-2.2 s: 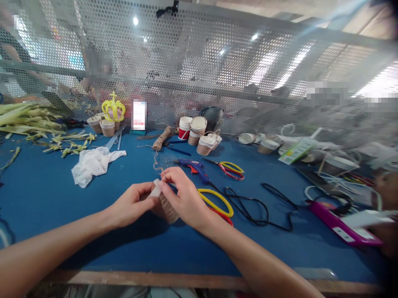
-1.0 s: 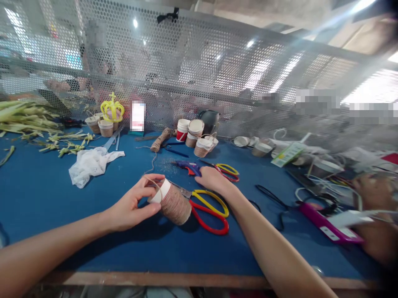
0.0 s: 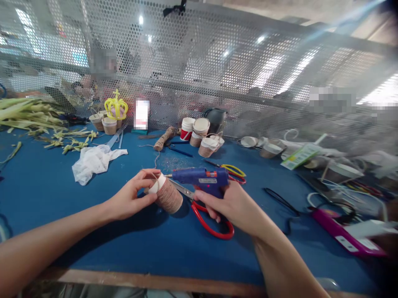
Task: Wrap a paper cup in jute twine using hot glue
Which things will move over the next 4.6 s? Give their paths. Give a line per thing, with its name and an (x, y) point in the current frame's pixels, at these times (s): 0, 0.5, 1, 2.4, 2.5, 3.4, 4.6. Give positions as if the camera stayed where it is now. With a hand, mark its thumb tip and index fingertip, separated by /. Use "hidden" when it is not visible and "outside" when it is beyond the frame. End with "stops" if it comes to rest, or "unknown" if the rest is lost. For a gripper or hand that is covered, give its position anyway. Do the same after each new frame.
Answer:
blue hot glue gun: (202, 180) (199, 190) (197, 192) (201, 188) stops
right hand: (193, 191)/(208, 208) (191, 201)/(202, 211) (191, 202)/(200, 210) (195, 197)/(207, 209) stops

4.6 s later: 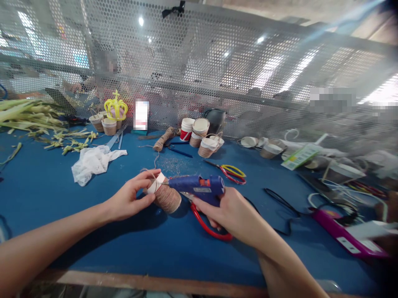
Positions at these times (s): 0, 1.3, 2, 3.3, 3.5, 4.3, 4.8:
twine-wrapped paper cup: (165, 195) (166, 194) (166, 195) (165, 194) (164, 192) (162, 188) (162, 188)
blue hot glue gun: (200, 186) (200, 181) (198, 193) (195, 171) stops
gray yarn ball: hidden hidden hidden (143, 132) (143, 132) (168, 129) (171, 132)
left hand: (156, 195)/(160, 195) (156, 195)/(161, 195) (156, 194)/(159, 196) (154, 195)/(155, 198) (154, 194)/(151, 198) stops
right hand: (193, 197)/(204, 210) (193, 190)/(211, 206) (189, 204)/(202, 215) (186, 158)/(196, 164) (157, 140)/(161, 133) (171, 131)/(172, 128) (171, 132)/(173, 135)

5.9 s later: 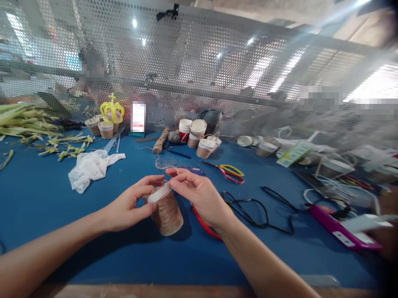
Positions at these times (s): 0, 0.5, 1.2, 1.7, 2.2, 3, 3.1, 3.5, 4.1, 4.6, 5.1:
left hand: (158, 204)/(168, 202) (157, 201)/(159, 202) (158, 204)/(161, 204) (157, 204)/(160, 206) (161, 206)/(157, 205) (163, 208)/(163, 207) (163, 209)/(164, 206) (163, 209)/(163, 207) (161, 208)/(164, 204) (158, 207)/(161, 207) (157, 205)/(158, 210)
right hand: (170, 182)/(169, 186) (173, 180)/(173, 186) (173, 181)/(175, 187) (173, 179)/(176, 190) (169, 187)/(170, 193) (167, 187)/(168, 193) (167, 187)/(169, 193) (168, 187)/(170, 194) (165, 188)/(166, 193) (164, 189)/(166, 194) (164, 183)/(164, 187)

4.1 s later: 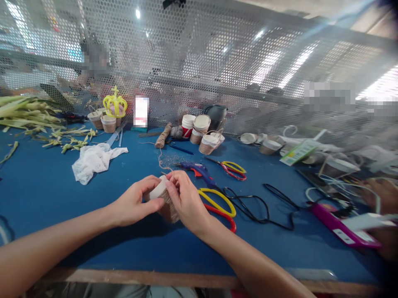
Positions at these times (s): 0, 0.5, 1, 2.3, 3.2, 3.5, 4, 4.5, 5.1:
twine-wrapped paper cup: (165, 202) (164, 201) (168, 200) (173, 195) (165, 189) stops
blue hot glue gun: (198, 171) (198, 171) (198, 171) (196, 169) (202, 179) (200, 183) (197, 188) (198, 189) (201, 182)
left hand: (164, 201)/(167, 197) (161, 200)/(164, 199) (161, 198)/(161, 202) (162, 197)/(158, 201) (156, 188)/(158, 189) (156, 187)/(159, 187) (157, 187)/(158, 188) (157, 188)/(160, 189) (156, 190)/(161, 189)
right hand: (169, 181)/(169, 187) (167, 183)/(169, 188) (168, 177)/(167, 181) (200, 178)/(208, 178) (190, 191)/(197, 196) (190, 192)/(195, 198) (189, 197)/(196, 201) (190, 196)/(196, 202) (194, 191)/(199, 199)

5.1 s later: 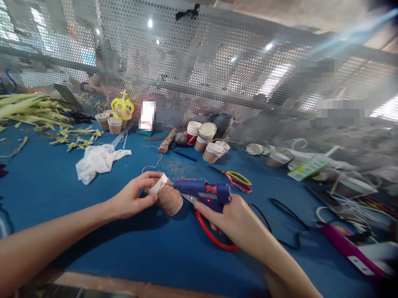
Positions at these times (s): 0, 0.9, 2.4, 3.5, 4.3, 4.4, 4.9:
blue hot glue gun: (205, 191) (207, 189) (203, 199) (203, 196) (207, 189) stops
right hand: (196, 200)/(201, 210) (196, 198)/(216, 218) (192, 209)/(202, 218) (193, 207)/(203, 215) (196, 198)/(212, 214) (196, 201)/(210, 214) (197, 202)/(210, 213)

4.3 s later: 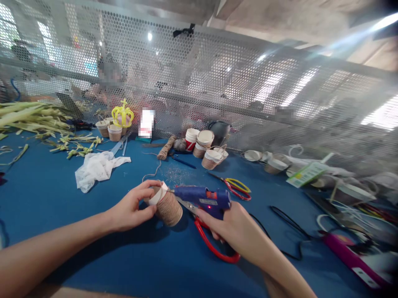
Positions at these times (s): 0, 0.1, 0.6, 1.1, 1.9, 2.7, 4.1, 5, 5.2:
twine-wrapped paper cup: (167, 206) (167, 205) (167, 206) (166, 207) (168, 211) (169, 219) (172, 224) (169, 196) (168, 197)
blue hot glue gun: (205, 198) (204, 200) (205, 197) (200, 177) (198, 184) stops
left hand: (156, 207)/(160, 208) (156, 207)/(161, 207) (156, 207)/(160, 208) (154, 209)/(154, 212) (156, 217)/(156, 222) (163, 211)/(170, 209) (162, 219)/(159, 223) (158, 196)/(161, 200) (157, 196)/(157, 203)
right hand: (195, 207)/(211, 224) (195, 210)/(209, 224) (195, 211)/(209, 223) (199, 176)/(204, 188) (155, 178)/(155, 187) (191, 176)/(189, 179) (177, 187)/(179, 190) (168, 201)/(169, 184) (166, 202)/(168, 186)

